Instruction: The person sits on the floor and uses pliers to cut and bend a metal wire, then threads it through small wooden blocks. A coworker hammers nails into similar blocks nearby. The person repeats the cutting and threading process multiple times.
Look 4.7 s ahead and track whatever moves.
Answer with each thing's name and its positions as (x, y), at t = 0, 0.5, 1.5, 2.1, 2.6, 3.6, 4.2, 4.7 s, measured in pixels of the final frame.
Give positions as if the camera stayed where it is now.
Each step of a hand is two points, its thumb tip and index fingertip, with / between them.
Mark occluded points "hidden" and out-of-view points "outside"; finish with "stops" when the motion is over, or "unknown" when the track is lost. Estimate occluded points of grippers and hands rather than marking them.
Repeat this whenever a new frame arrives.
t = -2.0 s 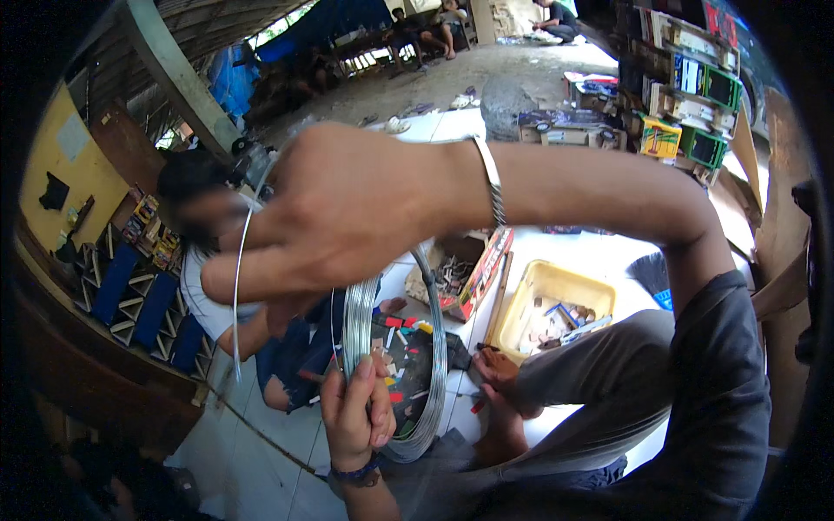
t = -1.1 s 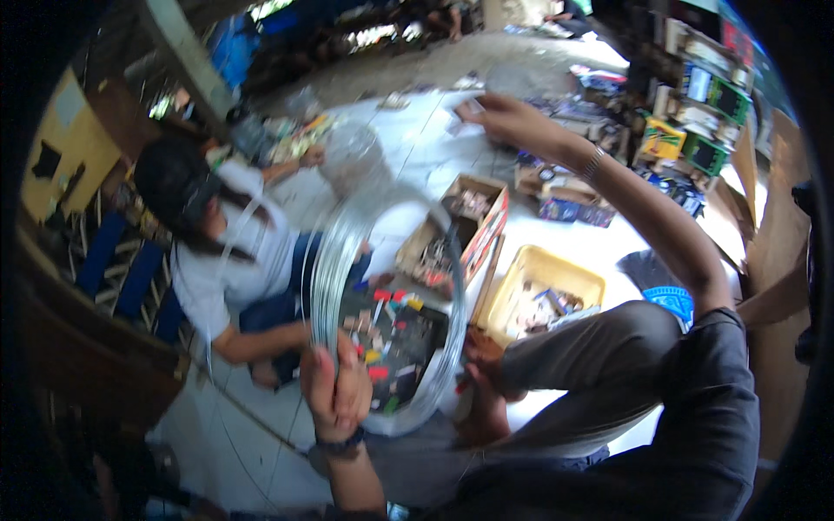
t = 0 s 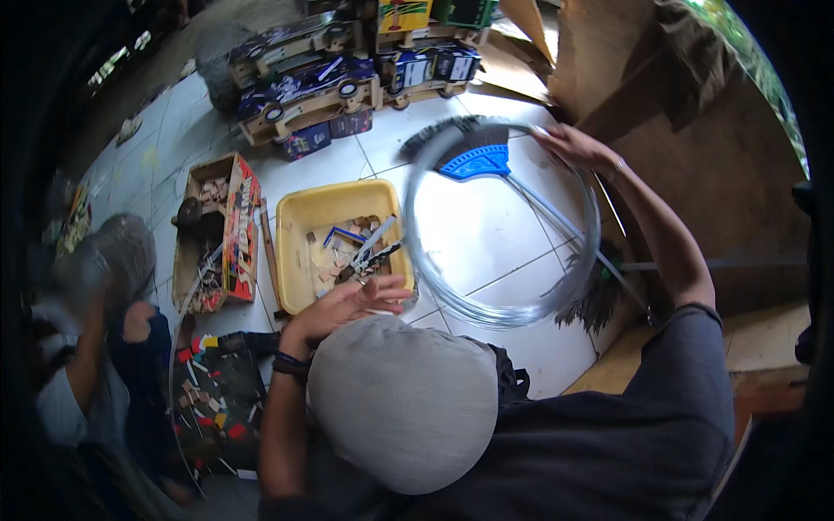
coil of silver wire: (502, 221) (551, 298) (494, 260) hidden hidden hidden hidden hidden
length of silver wire: (206, 446) (206, 446) (206, 446) (205, 500) (289, 452) (284, 427) (291, 420) (295, 420)
metal cutting pliers: (375, 258) (375, 258) (375, 258) (357, 226) (266, 220) (229, 393) (239, 409) (241, 409)
left hand: (372, 283)/(395, 287) (324, 463)/(272, 358) unknown
right hand: (534, 135)/(549, 154) (541, 243)/(539, 220) (342, 316)/(345, 312) (377, 231)/(373, 224) (292, 204)/(294, 196) (250, 399)/(244, 379) (251, 421)/(247, 389) (252, 421)/(245, 388)

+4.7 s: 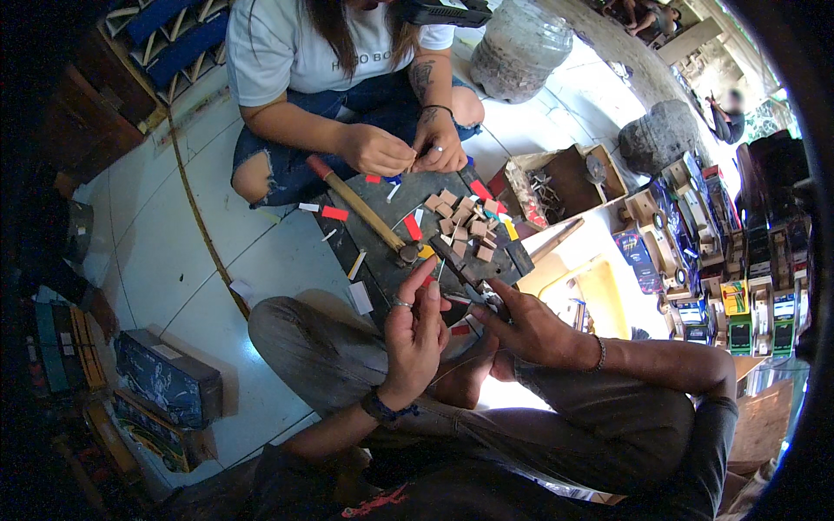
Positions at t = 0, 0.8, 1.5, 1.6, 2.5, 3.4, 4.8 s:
length of silver wire: (434, 332) (429, 334) (426, 341) (425, 342) (404, 329) (378, 273) (387, 270)
metal cutting pliers: (485, 298) (476, 302) (470, 316) (468, 315) (481, 306) (467, 314) (470, 306)
left hand: (435, 291)/(433, 262) (430, 292)/(430, 267) (424, 307)/(429, 291) (425, 309)/(429, 292) (412, 310)/(413, 315) (398, 280)/(404, 274) (412, 292)/(416, 269)
right hand: (477, 316)/(487, 286) (470, 318)/(476, 299) (455, 329)/(473, 337) (454, 326)/(472, 340) (474, 306)/(476, 329) (461, 335)/(464, 326) (468, 327)/(471, 330)

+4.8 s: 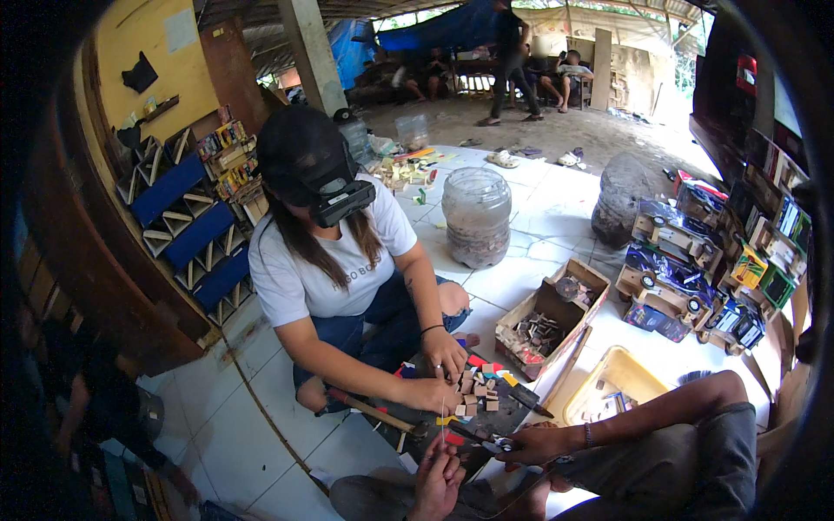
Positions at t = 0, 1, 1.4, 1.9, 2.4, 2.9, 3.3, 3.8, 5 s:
length of silver wire: (442, 440) (443, 445) (443, 448) (440, 447) (440, 443) (436, 452) (449, 474) (466, 494) (468, 498)
left hand: (446, 449)/(446, 433) (443, 448)/(449, 446) (441, 447)/(449, 450) (440, 450)/(444, 440) (441, 448)/(448, 439) (435, 452)/(444, 448) (442, 450)/(450, 439) (459, 461)/(464, 446) (460, 468)/(462, 452)

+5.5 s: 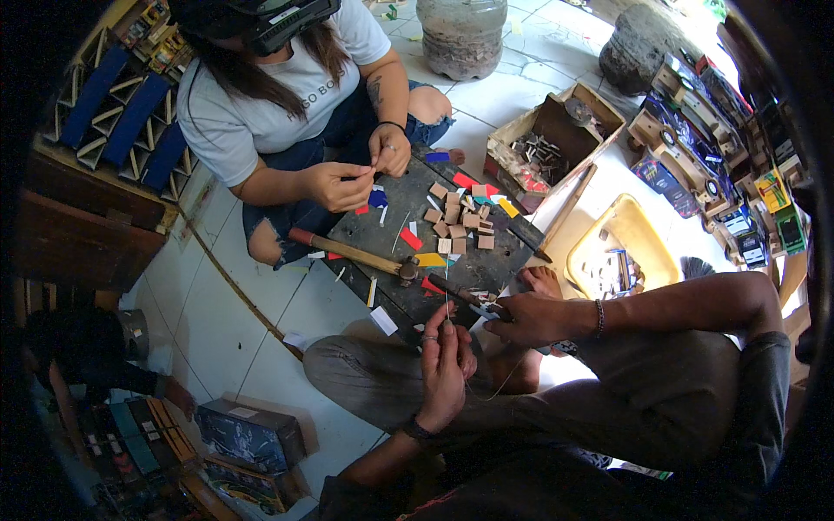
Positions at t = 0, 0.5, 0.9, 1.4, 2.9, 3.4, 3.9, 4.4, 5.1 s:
right hand: (488, 328)/(505, 322) (495, 334)/(487, 315) (485, 329)/(504, 338) (487, 325)/(505, 308) (492, 329)/(502, 317) (492, 330)/(501, 318) (492, 333)/(503, 319) (491, 334)/(499, 322) (490, 336)/(510, 332)

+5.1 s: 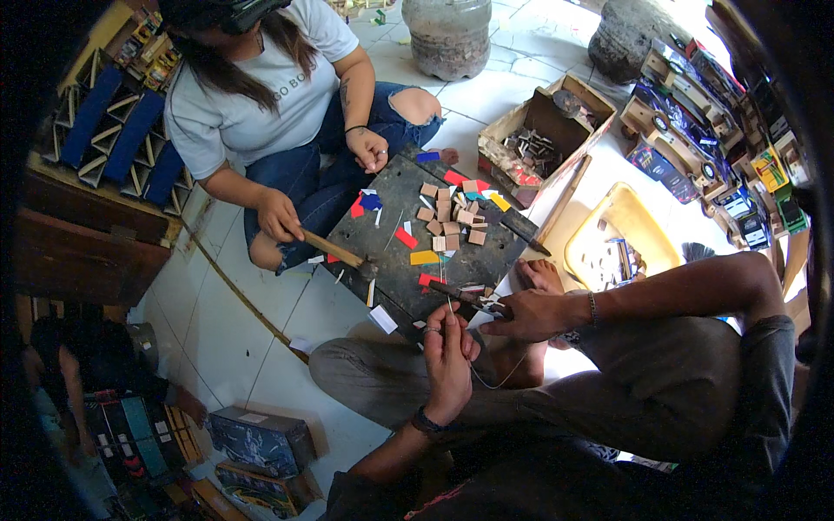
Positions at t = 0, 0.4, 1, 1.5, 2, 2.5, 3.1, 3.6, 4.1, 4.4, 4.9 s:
length of silver wire: (469, 362) (468, 363) (468, 361) (473, 365) (463, 353) (459, 347) (469, 354) (471, 355) (477, 360) (475, 359) (470, 363)
metal cutting pliers: (486, 305) (485, 301) (500, 315) (465, 268) (489, 272) (492, 294) (491, 296) (490, 296) (486, 299) stops
left hand: (450, 317)/(457, 305) (447, 319)/(454, 306) (439, 315)/(458, 340) (451, 315)/(469, 320) (443, 313)/(456, 302) (440, 310)/(451, 299) (452, 310)/(465, 300) (452, 309)/(464, 301) (454, 313)/(466, 305) (452, 314)/(462, 305) (440, 323)/(461, 329)
right hand: (489, 331)/(510, 327) (484, 324)/(502, 308) (509, 329)/(522, 327) (454, 295)/(473, 296) (506, 311)/(512, 299) (515, 315)/(508, 297) (507, 309)/(508, 299) (504, 317)/(508, 304) (495, 319)/(511, 314) (486, 319)/(509, 314) (489, 317)/(498, 299)

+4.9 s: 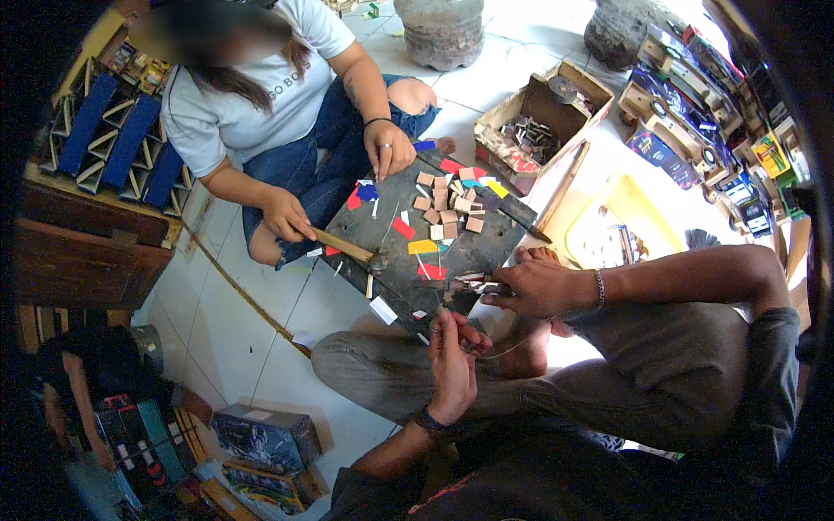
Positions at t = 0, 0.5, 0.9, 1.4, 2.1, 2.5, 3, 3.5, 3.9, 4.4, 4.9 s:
length of silver wire: (472, 353) (473, 347) (479, 343) (479, 334) (482, 338) (482, 338) (489, 335) (498, 336) (504, 329) stops
metal cutting pliers: (483, 287) (489, 283) (493, 277) (493, 288) (491, 296) (493, 299) (492, 286) (490, 277) (505, 282) (507, 288) (506, 293)
left hand: (441, 313)/(462, 318) (446, 318)/(464, 315) (443, 315)/(470, 321) (450, 307)/(478, 315) (451, 305)/(480, 311) (452, 303)/(480, 311) (462, 309)/(481, 307) (464, 317)/(481, 314) (471, 316)/(482, 310) (475, 308)/(484, 303) (474, 305)/(483, 300)
right hand: (490, 305)/(498, 287) (491, 300)/(515, 311) (498, 295)/(508, 296) (505, 312)/(503, 292) (504, 315)/(497, 294) (510, 314)/(518, 304) (507, 302)/(513, 288) (504, 299)/(505, 282) (522, 303)/(515, 288) (526, 306)/(516, 289) (536, 307)/(520, 289)

